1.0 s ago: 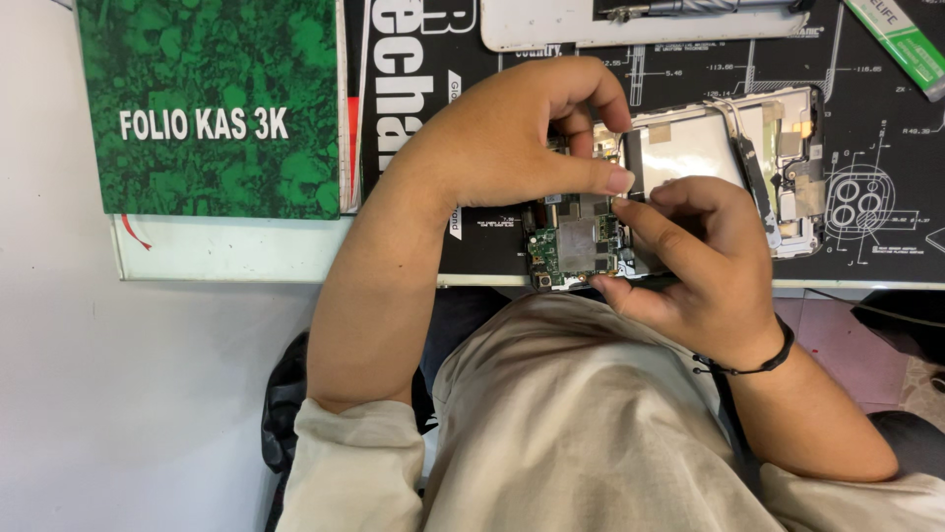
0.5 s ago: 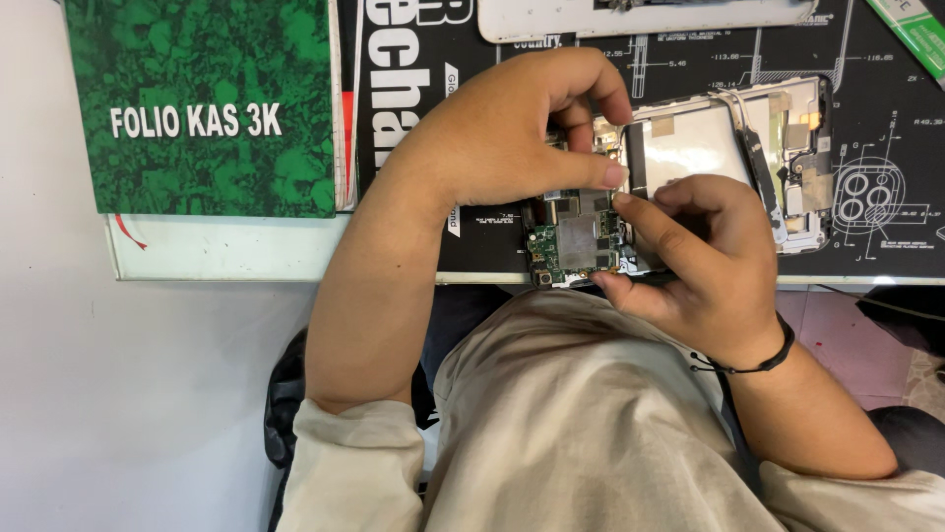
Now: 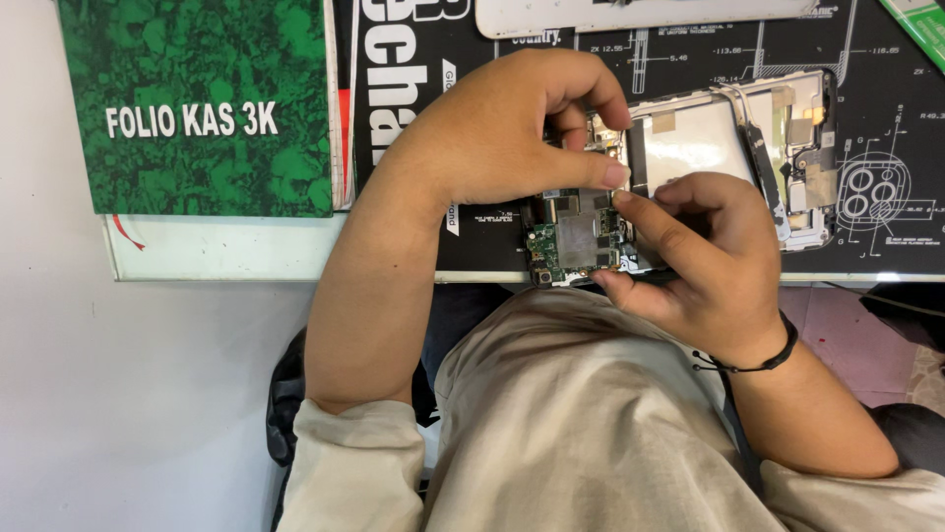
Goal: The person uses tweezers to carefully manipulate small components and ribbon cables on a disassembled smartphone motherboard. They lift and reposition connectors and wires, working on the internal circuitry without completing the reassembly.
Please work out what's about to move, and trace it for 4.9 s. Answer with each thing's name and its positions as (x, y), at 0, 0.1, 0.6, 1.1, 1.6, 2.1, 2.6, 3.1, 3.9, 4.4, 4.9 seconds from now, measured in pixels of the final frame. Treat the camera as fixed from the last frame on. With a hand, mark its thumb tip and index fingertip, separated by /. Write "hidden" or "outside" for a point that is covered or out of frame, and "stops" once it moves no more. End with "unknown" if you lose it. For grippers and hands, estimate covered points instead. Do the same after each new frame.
curved metal tweezers: (759, 151) (759, 151) (759, 151) (759, 151) (759, 151) (759, 151) (763, 147) (614, 289) (595, 286) (583, 298) (594, 286)
left hand: (613, 182)/(616, 128) (612, 181)/(617, 128) (613, 173)/(616, 126) (612, 169)/(615, 117) (607, 175)/(610, 133) (605, 175)/(608, 136) (615, 153)/(605, 102) (547, 319)/(541, 186) (550, 304)/(504, 179) (553, 296)/(521, 183) (557, 302)/(527, 189)
right hand: (595, 273)/(626, 202) (594, 273)/(625, 201) (592, 268)/(625, 194) (586, 268)/(621, 194) (586, 272)/(620, 195) (595, 272)/(631, 190) (774, 166)/(778, 131) (633, 292)/(643, 283) (585, 294)/(586, 268) (581, 298)/(585, 284) (581, 291)/(589, 269)

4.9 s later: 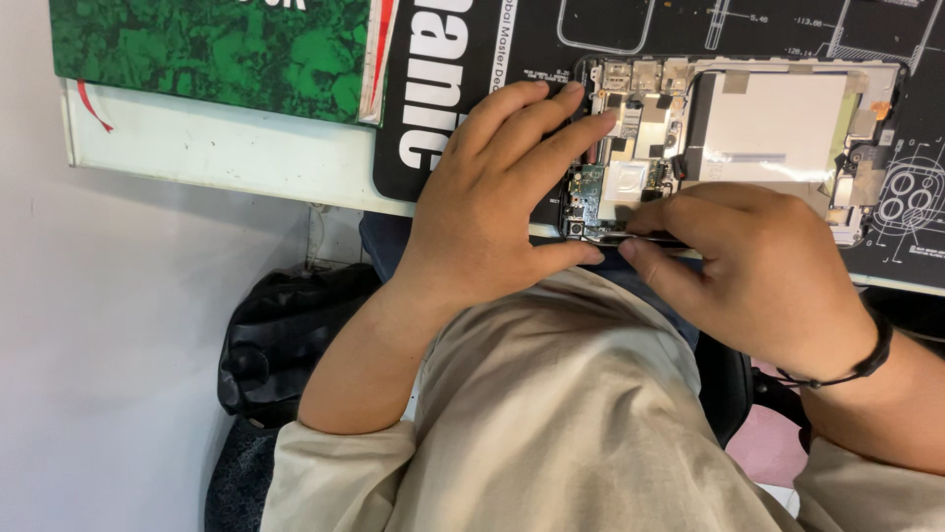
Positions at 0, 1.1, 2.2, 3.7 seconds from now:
curved metal tweezers: (660, 241) (650, 247) (632, 257) (630, 247)
left hand: (599, 260)/(606, 120) (604, 263)/(605, 124) (596, 251)/(611, 126) (585, 245)/(567, 201)
right hand: (630, 251)/(644, 226) (623, 257)/(638, 239) (618, 256)/(628, 247) (618, 251)/(630, 235)

